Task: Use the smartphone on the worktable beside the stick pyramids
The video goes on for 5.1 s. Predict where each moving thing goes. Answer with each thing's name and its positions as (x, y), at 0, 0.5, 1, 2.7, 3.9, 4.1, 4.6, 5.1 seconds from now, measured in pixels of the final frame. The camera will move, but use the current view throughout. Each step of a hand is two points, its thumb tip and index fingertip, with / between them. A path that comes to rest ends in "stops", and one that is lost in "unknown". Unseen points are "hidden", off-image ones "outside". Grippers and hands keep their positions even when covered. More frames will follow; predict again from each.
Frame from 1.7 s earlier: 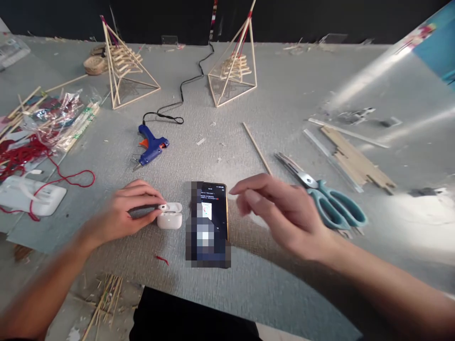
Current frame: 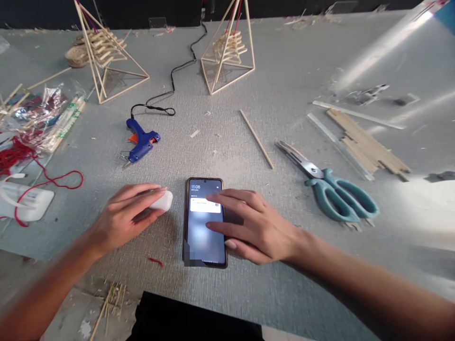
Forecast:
white earbud case: (161, 200) (153, 188) (326, 155) stops
left hand: (157, 208)/(168, 192) (155, 195)/(161, 183) (179, 245)/(199, 221) (298, 156)/(321, 146) (197, 183)/(209, 168) (200, 192)/(214, 172) (198, 192)/(214, 173) (197, 188)/(212, 173)
right hand: (228, 241)/(209, 226) (241, 268)/(222, 253) (241, 303)/(218, 276) (233, 281)/(217, 263) (225, 269)/(204, 243) (226, 268)/(204, 243) (231, 264)/(212, 247) (227, 253)/(208, 234)

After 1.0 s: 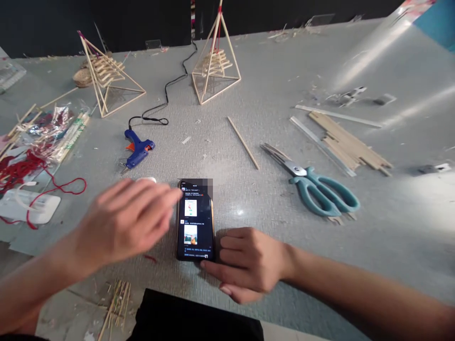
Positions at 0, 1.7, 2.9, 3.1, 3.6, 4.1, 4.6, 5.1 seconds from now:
black smartphone: (196, 220) (196, 220) (196, 220) (196, 220) (196, 220) (196, 220) (196, 220) (194, 231)
left hand: (166, 237)/(182, 215) (268, 157)/(287, 147) (186, 185)/(196, 171) (189, 192)/(200, 174) (187, 192)/(201, 175) (186, 189)/(199, 175) (176, 208)/(179, 192) (189, 221)/(194, 226)
right hand: (222, 289)/(204, 267) (214, 269)/(204, 256) (210, 260)/(193, 238) (210, 259)/(193, 238) (214, 255)/(199, 241) (211, 246)/(196, 230) (218, 243)/(216, 207) (221, 232)/(225, 197)

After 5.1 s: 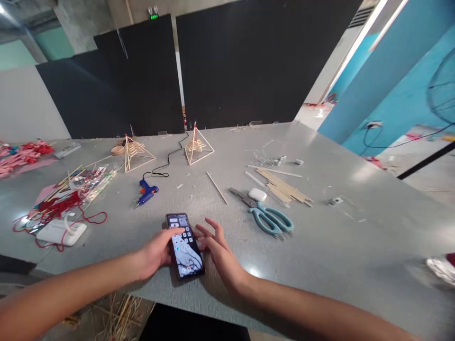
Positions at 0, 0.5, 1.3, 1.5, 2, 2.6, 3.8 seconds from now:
black smartphone: (185, 245) (187, 271) (191, 222) (193, 227) (193, 232) (192, 230) (190, 227)
left hand: (179, 228)/(183, 232) (167, 249)/(194, 255) (184, 214)/(196, 210) (186, 213)/(195, 207) (192, 217)/(195, 213) (193, 212)/(196, 212) (189, 212)/(197, 210)
right hand: (200, 240)/(204, 219) (205, 297)/(209, 273) (198, 222)/(198, 201) (201, 224)/(199, 204) (203, 233)/(203, 207) (203, 234)/(203, 205) (285, 191)/(287, 191)

